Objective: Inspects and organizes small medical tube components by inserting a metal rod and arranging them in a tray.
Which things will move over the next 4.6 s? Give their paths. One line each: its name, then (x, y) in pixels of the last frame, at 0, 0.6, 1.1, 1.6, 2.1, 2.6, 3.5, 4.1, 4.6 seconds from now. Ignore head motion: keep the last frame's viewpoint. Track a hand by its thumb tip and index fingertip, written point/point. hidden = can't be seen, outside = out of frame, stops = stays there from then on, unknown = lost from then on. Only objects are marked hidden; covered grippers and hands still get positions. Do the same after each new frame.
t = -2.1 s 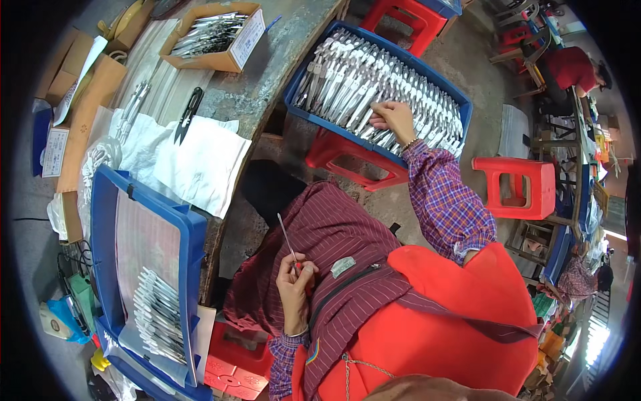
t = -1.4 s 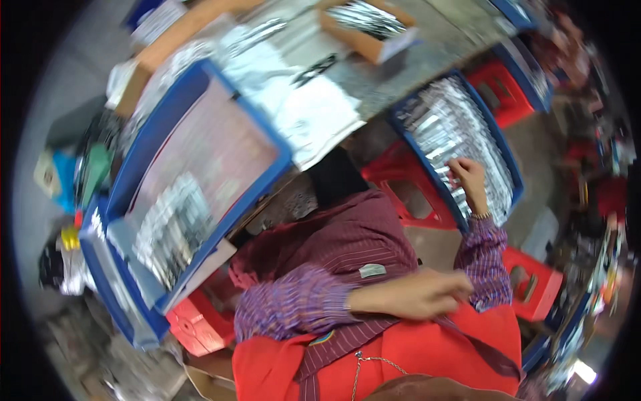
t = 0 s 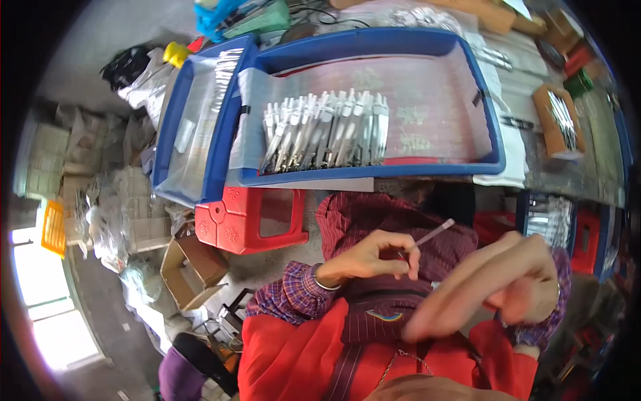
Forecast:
red-handled screwdriver: (413, 246) (335, 165) (283, 119) (264, 117) (385, 196) (433, 222) (427, 233) stops
metal compass with white head: hidden hidden hidden (265, 148) (417, 191) (430, 247) (436, 252) (435, 256) (449, 247)
left hand: (415, 274)/(421, 270) (333, 192)/(336, 185) (283, 132)/(277, 120) (263, 127)/(260, 118) (380, 188)/(392, 174) (438, 242)/(442, 233) (429, 256)/(427, 253) (428, 262)/(425, 257) (428, 258)/(423, 258)
right hand: (515, 297)/(466, 299) outside/(415, 392) (425, 272)/(419, 258) (419, 272)/(417, 268) (426, 259)/(422, 233) (431, 255)/(432, 223) (432, 259)/(432, 253) (428, 263)/(430, 256) (444, 254)/(444, 247)

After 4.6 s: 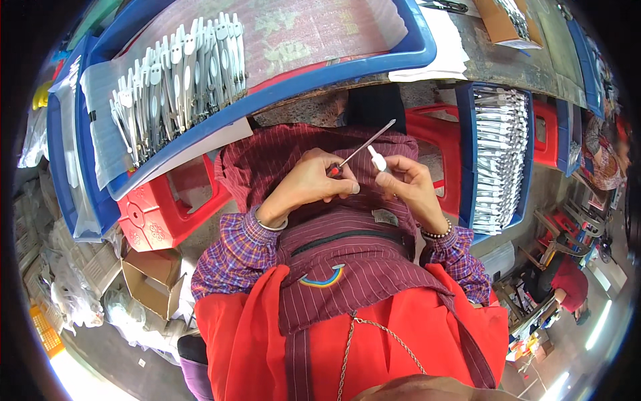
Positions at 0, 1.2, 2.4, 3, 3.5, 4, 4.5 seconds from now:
metal compass with white head: (383, 167) (388, 164) (389, 166) (383, 172) (370, 188) (390, 167) (414, 167)
left hand: (359, 188)/(353, 188) (346, 188)/(350, 182) (357, 183)/(356, 183) (352, 189)/(355, 189) (360, 197)/(350, 197) (357, 192)/(349, 193) (342, 190)/(353, 176)
right hand: (378, 178)/(376, 168) (388, 172)/(382, 162) (388, 173)/(381, 161) (382, 181)/(377, 168) (363, 200)/(362, 183) (382, 182)/(379, 163) (403, 169)/(401, 163)

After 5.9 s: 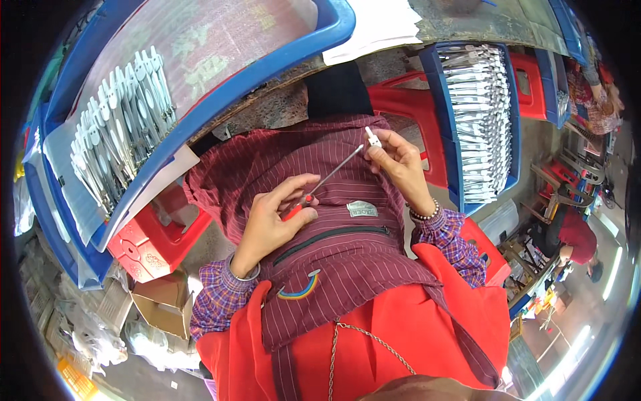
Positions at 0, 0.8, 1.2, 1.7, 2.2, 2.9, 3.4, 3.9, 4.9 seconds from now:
red-handled screwdriver: (312, 191) (317, 191) (321, 194) (321, 196) (331, 180) (314, 189) stops
metal compass with white head: (377, 145) (374, 148) (376, 150) (372, 158) (361, 158) (355, 162) (357, 162) (355, 162) (344, 159)
left hand: (311, 211)/(316, 179) (317, 202)/(322, 181) (313, 198)/(324, 188) (317, 212)/(322, 190) (307, 191)/(315, 185) (312, 192)/(316, 183) (311, 198)/(315, 183) (311, 192)/(316, 180) (309, 193)/(316, 181)
right hand: (371, 149)/(367, 135) (367, 154)/(363, 140) (372, 154)/(374, 138) (371, 166)/(371, 147) (359, 165)/(361, 151) (353, 166)/(355, 159) (357, 164)/(352, 154) (355, 165)/(350, 156) (346, 164)/(349, 159)

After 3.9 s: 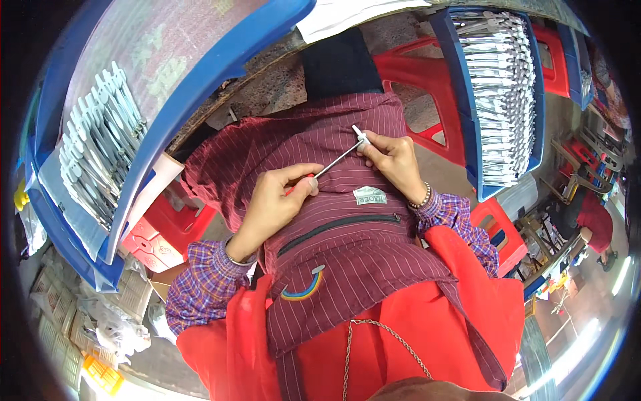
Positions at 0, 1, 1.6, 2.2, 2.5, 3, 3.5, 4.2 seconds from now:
red-handled screwdriver: (317, 175) (315, 174) (307, 172) (313, 174) (306, 173) (130, 237) (68, 168) hidden
metal compass with white head: (364, 141) (352, 138) (444, 106) (485, 96) (468, 84) hidden hidden hidden
metal compass with white head: hidden hidden hidden hidden hidden hidden (96, 191) (81, 284)
left hand: (312, 181)/(319, 166) (311, 181)/(318, 168) (302, 184)/(306, 168) (310, 185)/(313, 169) (305, 184)/(308, 167) (131, 213)/(130, 197) (78, 181)/(79, 172) (51, 297)/(50, 287)
right hand: (362, 146)/(357, 135) (353, 145)/(356, 138) (449, 103)/(440, 90) (498, 95)/(493, 95) (483, 84)/(477, 84) (498, 95)/(493, 89) (403, 121)/(400, 127) (361, 148)/(354, 141)

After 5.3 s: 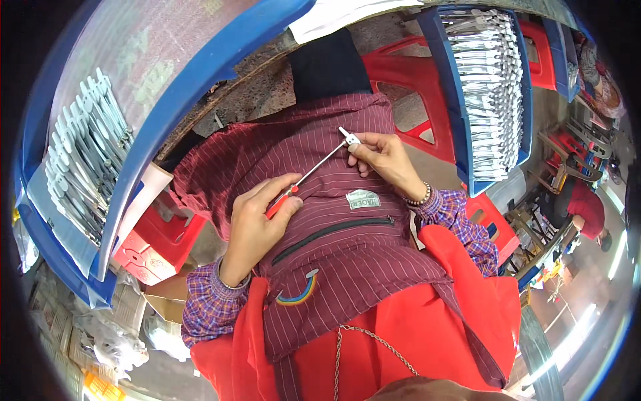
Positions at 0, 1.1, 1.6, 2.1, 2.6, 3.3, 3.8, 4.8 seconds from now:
red-handled screwdriver: (297, 183) (302, 183) (298, 184) (301, 184) (304, 184) (298, 176) (284, 173) (296, 175)
metal compass with white head: (354, 142) (348, 145) (345, 144) (347, 143) (346, 144) (336, 142) (439, 104) hidden
right hand: (353, 147)/(345, 145) (344, 152)/(344, 146) (345, 150)/(343, 140) (346, 149)/(340, 141) (344, 150)/(342, 143) (336, 147)/(339, 146) (438, 105)/(436, 86) (536, 99)/(537, 83)

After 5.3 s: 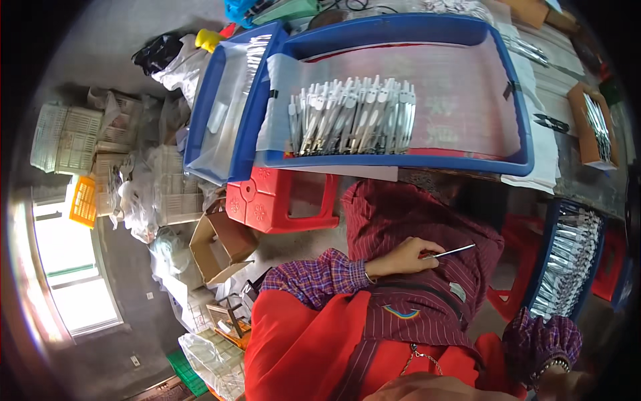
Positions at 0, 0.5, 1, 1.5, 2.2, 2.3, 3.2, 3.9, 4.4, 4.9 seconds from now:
red-handled screwdriver: (435, 256) (295, 69) (293, 78) (263, 91) (396, 185) (441, 208) (426, 246) (423, 246) (432, 239) (428, 246)
metal compass with white head: hidden hidden (294, 125) (282, 126) (430, 244) (450, 257) (472, 250) (461, 245) (462, 242) (466, 242)
left hand: (434, 264)/(443, 251) (302, 91)/(307, 84) (290, 96)/(294, 87) (273, 106)/(275, 95) (412, 212)/(423, 205) (443, 233)/(456, 225) (419, 258)/(432, 241) (418, 238)/(426, 245) (416, 245)/(431, 236) (419, 250)/(433, 241)

